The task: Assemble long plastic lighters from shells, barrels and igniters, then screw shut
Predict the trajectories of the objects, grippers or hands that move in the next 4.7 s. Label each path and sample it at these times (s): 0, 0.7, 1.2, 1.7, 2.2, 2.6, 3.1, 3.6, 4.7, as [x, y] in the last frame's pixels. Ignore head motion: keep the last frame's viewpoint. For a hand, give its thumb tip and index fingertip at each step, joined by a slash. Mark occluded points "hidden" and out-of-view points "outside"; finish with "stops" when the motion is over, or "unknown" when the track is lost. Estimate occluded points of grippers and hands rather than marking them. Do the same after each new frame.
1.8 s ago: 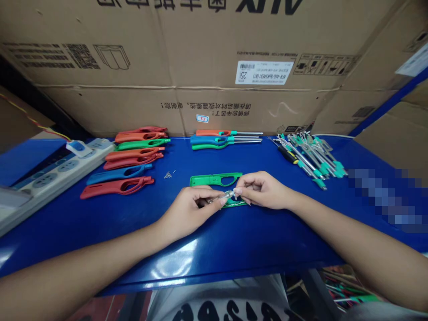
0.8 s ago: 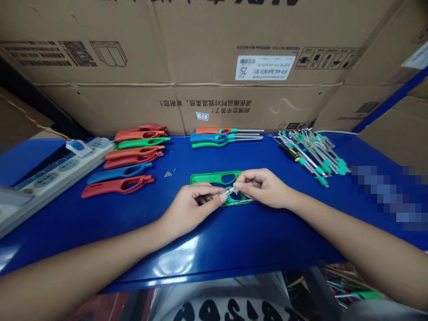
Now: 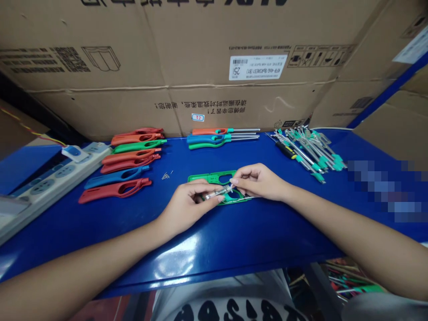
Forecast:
green lighter shell with metal barrel: [229, 199] [229, 199] [229, 199] [229, 199] [229, 199] [215, 201] [214, 203] [213, 204] [219, 201]
translucent lighter gas cartridge: [218, 192] [216, 191] [217, 191] [204, 202] [200, 205] [202, 205] [204, 205] [205, 204] [210, 202]
left hand: [223, 198]/[226, 191] [223, 196]/[225, 188] [224, 195]/[226, 190] [209, 206]/[210, 201] [207, 208]/[212, 205] [208, 208]/[213, 205] [208, 207]/[208, 208] [208, 206]/[208, 206] [211, 205]/[214, 203]
right hand: [227, 186]/[236, 190] [228, 187]/[236, 190] [227, 190]/[234, 192] [227, 183]/[231, 190] [228, 182]/[233, 192] [229, 192]/[227, 196] [232, 211]/[217, 203] [230, 210]/[219, 203] [229, 207]/[221, 205]

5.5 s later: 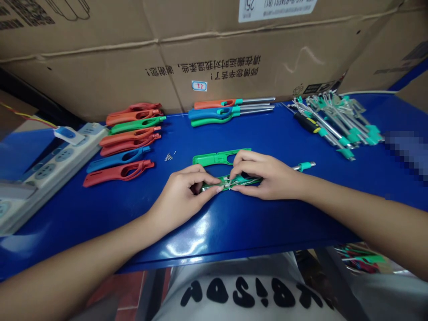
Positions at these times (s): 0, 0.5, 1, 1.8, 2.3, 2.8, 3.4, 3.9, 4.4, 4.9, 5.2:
left hand: [220, 187]/[223, 184] [219, 191]/[224, 185] [221, 189]/[223, 186] [218, 195]/[221, 184] [211, 196]/[219, 186] [217, 191]/[215, 183] [217, 193]/[219, 186] [221, 190]/[223, 185] stops

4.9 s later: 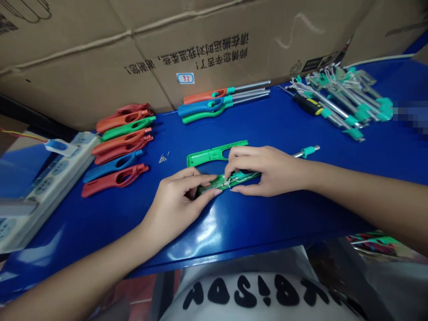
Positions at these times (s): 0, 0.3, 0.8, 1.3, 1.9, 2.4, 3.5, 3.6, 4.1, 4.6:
left hand: [218, 190]/[220, 177] [220, 190]/[222, 180] [216, 189]/[221, 183] [216, 189]/[220, 186] [219, 190]/[222, 184] [214, 189]/[223, 184] [214, 191]/[223, 188] [214, 191]/[222, 188] [213, 192]/[222, 186] [213, 196]/[218, 191]
right hand: [236, 188]/[228, 180] [236, 188]/[230, 179] [235, 190]/[228, 180] [236, 190]/[227, 180] [236, 188]/[228, 180] [237, 187]/[229, 181] [232, 179]/[229, 174] [236, 178]/[231, 175] [247, 184]/[245, 179] [251, 183]/[253, 184]

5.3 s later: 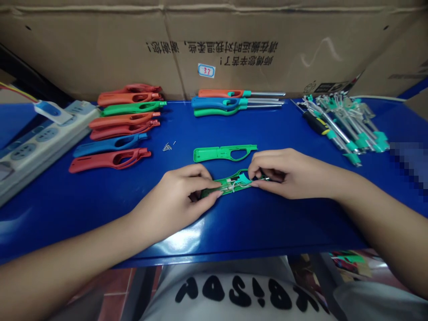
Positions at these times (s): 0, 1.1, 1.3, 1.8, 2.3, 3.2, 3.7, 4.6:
green lighter shell with metal barrel: [235, 184] [240, 180] [239, 180] [241, 179] [241, 179] [239, 180] [239, 180] [234, 173]
green lighter shell cover half: [223, 153] [223, 153] [223, 153] [223, 151] [234, 146] [235, 175] [234, 176] [230, 170]
translucent lighter gas cartridge: [221, 188] [225, 180] [225, 180] [222, 183] [220, 182] hidden hidden hidden
left hand: [221, 193]/[227, 189] [219, 195]/[242, 189] [219, 195]/[242, 190] [221, 187]/[236, 180] [214, 168]/[223, 148] [219, 190]/[228, 171] [221, 188]/[226, 174] [219, 182]/[223, 174]
right hand: [256, 185]/[254, 183] [258, 180]/[253, 182] [257, 181]/[252, 182] [261, 154]/[246, 156] [257, 151]/[261, 146] [248, 185]/[242, 169] [247, 187]/[240, 171] [251, 177]/[248, 172]

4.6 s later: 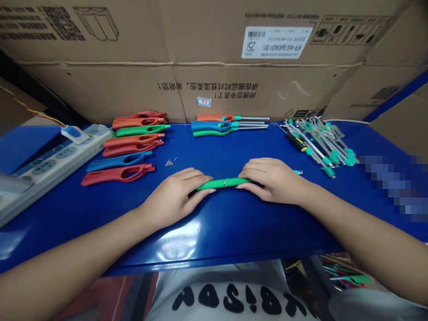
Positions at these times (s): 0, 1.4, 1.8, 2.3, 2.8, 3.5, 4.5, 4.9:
green lighter shell with metal barrel: [226, 185] [225, 177] [224, 180] [222, 187] [222, 183] [219, 178] [208, 172] [220, 185]
green lighter shell cover half: [224, 182] [223, 174] [223, 177] [220, 185] [220, 180] [217, 177] [206, 171] [217, 183]
left hand: [213, 192]/[217, 185] [211, 186]/[215, 178] [215, 184]/[219, 174] [219, 198]/[221, 181] [216, 193]/[217, 178] [216, 186]/[220, 180] [207, 180]/[210, 171] [210, 190]/[224, 180]
right hand: [240, 187]/[239, 184] [246, 177]/[246, 174] [235, 188]/[225, 171] [236, 190]/[222, 180] [239, 184]/[232, 178] [241, 178]/[237, 173] [259, 160]/[255, 158] [240, 183]/[235, 181]

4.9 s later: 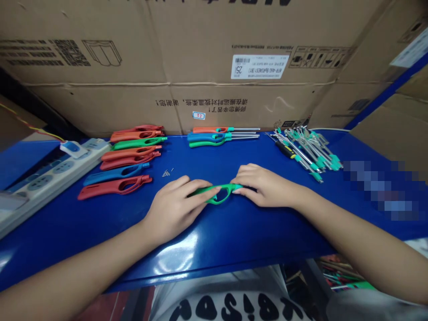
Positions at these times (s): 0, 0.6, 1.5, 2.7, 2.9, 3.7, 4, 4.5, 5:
green lighter shell with metal barrel: [215, 193] [213, 193] [211, 197] [220, 193] [221, 193] [224, 200] [222, 202] [230, 199] [231, 198]
green lighter shell cover half: [213, 192] [212, 191] [208, 196] [217, 191] [218, 192] [222, 198] [219, 200] [227, 198] [229, 197]
black and yellow screwdriver: [285, 149] [285, 149] [285, 149] [283, 145] [284, 141] [202, 158] [188, 158] [231, 143] [231, 148]
small silver screw: hidden hidden hidden hidden hidden hidden [164, 174] [207, 183] [205, 185]
left hand: [207, 199]/[219, 189] [210, 200]/[215, 185] [214, 204]/[220, 197] [204, 200]/[214, 184] [203, 200]/[213, 183] [204, 213]/[222, 194] [209, 215]/[223, 197] [218, 220]/[221, 194] [207, 198]/[204, 187]
right hand: [235, 191]/[230, 189] [235, 187]/[231, 183] [234, 192]/[230, 189] [279, 148]/[288, 147] [282, 146]/[290, 147] [205, 152]/[212, 156] [195, 151]/[201, 155] [240, 116]/[237, 133] [237, 125]/[236, 143]

